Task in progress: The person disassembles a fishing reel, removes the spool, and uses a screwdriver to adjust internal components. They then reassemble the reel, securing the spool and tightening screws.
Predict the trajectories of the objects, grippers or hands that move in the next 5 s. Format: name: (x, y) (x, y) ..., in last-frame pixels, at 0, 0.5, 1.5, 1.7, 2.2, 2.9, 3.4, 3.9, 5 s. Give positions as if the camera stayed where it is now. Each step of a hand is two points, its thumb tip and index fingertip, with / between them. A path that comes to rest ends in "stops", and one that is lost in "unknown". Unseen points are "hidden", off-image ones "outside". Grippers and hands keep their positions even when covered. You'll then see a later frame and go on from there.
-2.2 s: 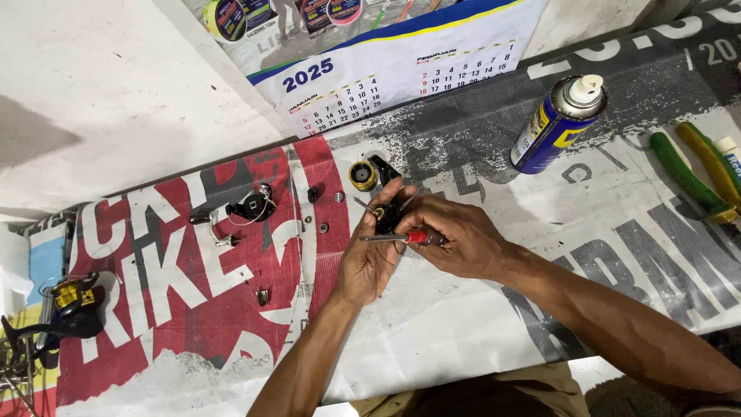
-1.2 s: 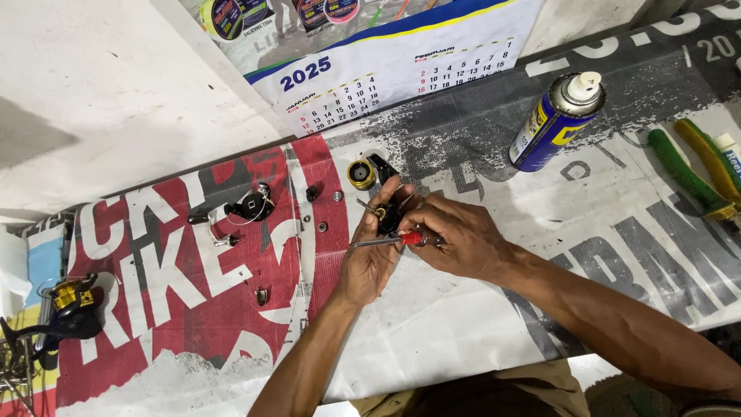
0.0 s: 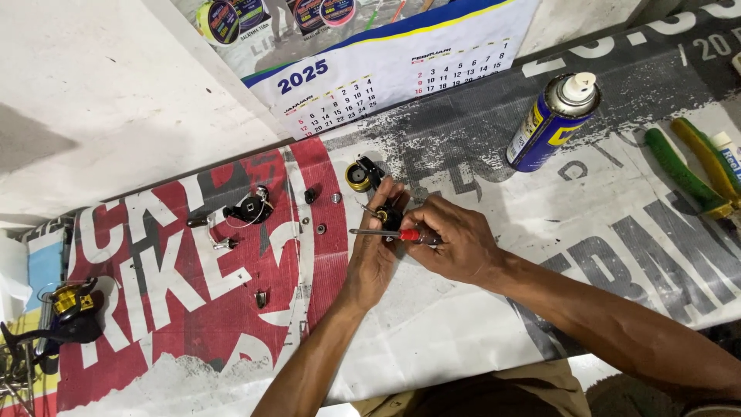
screwdriver with red and clear handle: (399, 234) (401, 232) (415, 222) (418, 226) (421, 223) (419, 229) (422, 234) (425, 234) (422, 242)
left hand: (374, 223)/(387, 184) (375, 223)/(386, 182) (339, 210)/(363, 178) (336, 211)/(360, 177) (339, 209)/(362, 178) (341, 212)/(362, 179) (344, 216)/(362, 181) stops
right hand: (408, 234)/(408, 225) (406, 234)/(408, 226) (432, 238)/(435, 214) (436, 237)/(435, 220) (439, 230)/(433, 218) (441, 242)/(439, 221) (446, 248)/(444, 225) (443, 244)/(440, 225) (443, 252)/(424, 238)

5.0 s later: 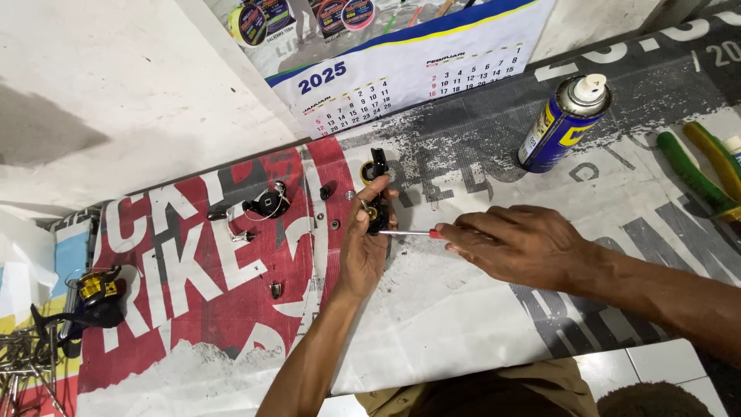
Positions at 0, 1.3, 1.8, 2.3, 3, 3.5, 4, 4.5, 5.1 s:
screwdriver with red and clear handle: (437, 234) (438, 237) (434, 233) (435, 237) (440, 238) (435, 247) (436, 241) (422, 241) (432, 240)
left hand: (362, 214)/(382, 176) (363, 213)/(382, 175) (362, 211)/(385, 176) (358, 211)/(382, 176) (367, 214)/(390, 180) (345, 206)/(377, 178) (335, 213)/(370, 179) (340, 207)/(379, 191) (351, 205)/(387, 194)
right hand: (457, 243)/(438, 230) (456, 256)/(446, 235) (463, 235)/(450, 235) (453, 252)/(437, 233) (451, 249)/(444, 232) (455, 253)/(437, 241) (455, 251)/(435, 237) (447, 246)/(440, 244) (462, 249)/(453, 246)

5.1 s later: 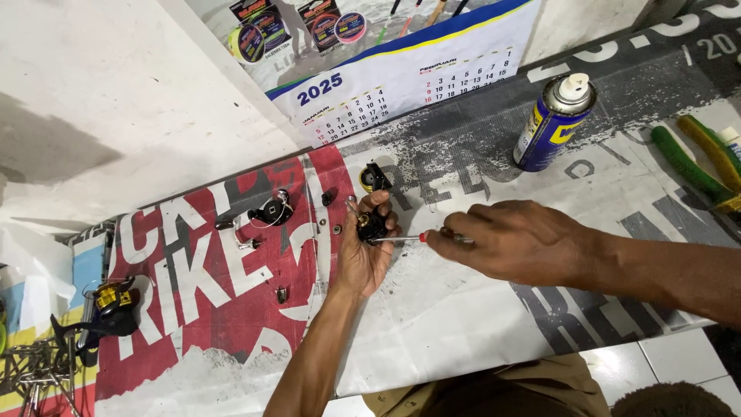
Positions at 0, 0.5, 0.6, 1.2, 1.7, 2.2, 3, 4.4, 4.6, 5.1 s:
left hand: (348, 208)/(383, 196) (347, 212)/(380, 190) (348, 212)/(380, 190) (349, 210)/(380, 190) (345, 212)/(371, 189) (353, 216)/(380, 190) (351, 216)/(379, 187) (344, 212)/(374, 183) stops
right hand: (454, 245)/(445, 243) (439, 244)/(428, 241) (443, 243)/(434, 240) (452, 242)/(438, 241) (444, 258)/(439, 239) (444, 249)/(434, 246) (443, 239)/(436, 239) (431, 238)/(455, 223) (436, 235)/(447, 213) (438, 237)/(448, 215)

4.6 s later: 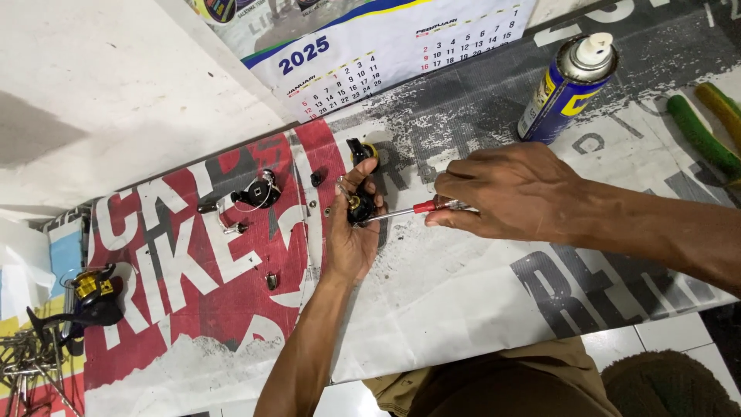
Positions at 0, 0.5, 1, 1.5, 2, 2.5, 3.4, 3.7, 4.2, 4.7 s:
screwdriver with red and clear handle: (421, 207) (423, 208) (423, 208) (422, 209) (423, 205) (427, 202) (433, 196) (436, 188) (368, 199) (366, 192)
left hand: (337, 190)/(368, 161) (336, 188)/(368, 159) (333, 187)/(368, 160) (329, 188)/(368, 159) (329, 187)/(371, 160) (344, 196)/(379, 161) (346, 191)/(377, 160) (338, 190)/(367, 151) (331, 195)/(340, 156) (337, 195)/(336, 155)
right hand: (435, 219)/(447, 195) (437, 221)/(449, 196) (438, 221)/(437, 191) (432, 225)/(447, 197) (433, 221)/(445, 189) (446, 216)/(440, 188) (454, 215)/(447, 175) (460, 195)/(459, 174) (374, 213)/(377, 209) (368, 211)/(371, 202)

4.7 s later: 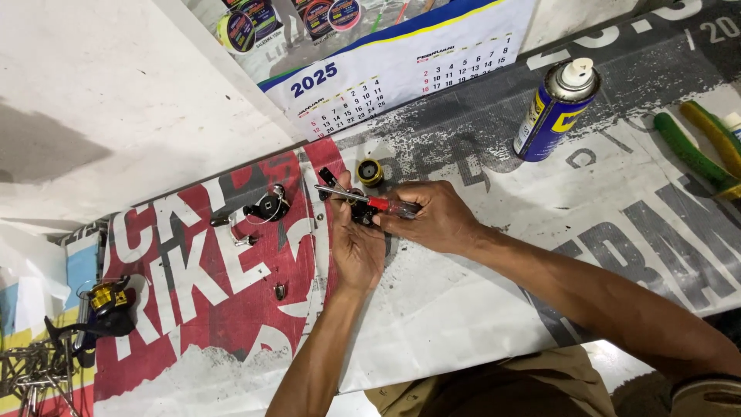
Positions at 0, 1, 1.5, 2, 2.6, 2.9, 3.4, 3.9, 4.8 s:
screwdriver with red and clear handle: (373, 202) (379, 197) (390, 193) (414, 221) (409, 230) (412, 243) (405, 252) (407, 242) (404, 243)
left hand: (345, 205)/(344, 168) (359, 210)/(350, 176) (333, 211)/(335, 173) (304, 211)/(324, 163) (309, 209)/(336, 164) (311, 207)/(341, 164) (314, 207)/(350, 165) stops
right hand: (374, 219)/(377, 211) (385, 210)/(399, 218) (401, 219)/(402, 223) (431, 233)/(429, 232) (419, 238)/(415, 235) (424, 248)/(410, 237) (416, 255)/(401, 246) (415, 243)/(408, 241) (412, 241)/(415, 243)

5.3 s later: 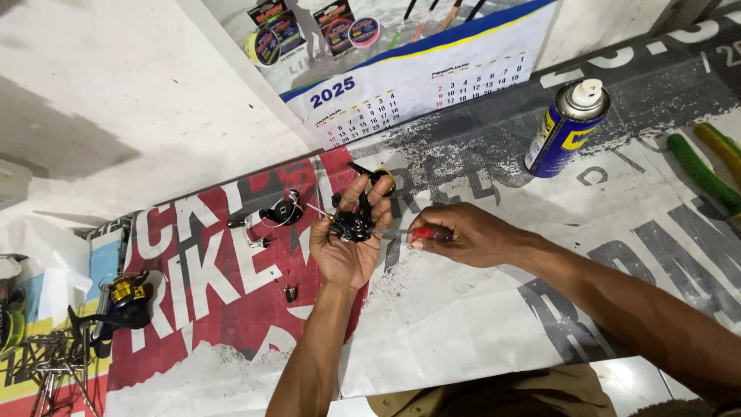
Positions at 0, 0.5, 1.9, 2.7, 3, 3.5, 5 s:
screwdriver with red and clear handle: (416, 233) (436, 207) (406, 211) (393, 216) (394, 215) (395, 214) (408, 237)
left hand: (327, 220)/(364, 176) (327, 227)/(367, 186) (352, 227)/(360, 177) (355, 225)/(362, 177) (358, 226)/(367, 176) (356, 225)/(365, 177) (295, 217)/(313, 163)
right hand: (417, 243)/(416, 241) (418, 232)/(416, 225) (382, 239)/(382, 227) (382, 238)/(384, 230) (387, 238)/(389, 227) (392, 232)/(391, 224) (424, 249)/(433, 250)

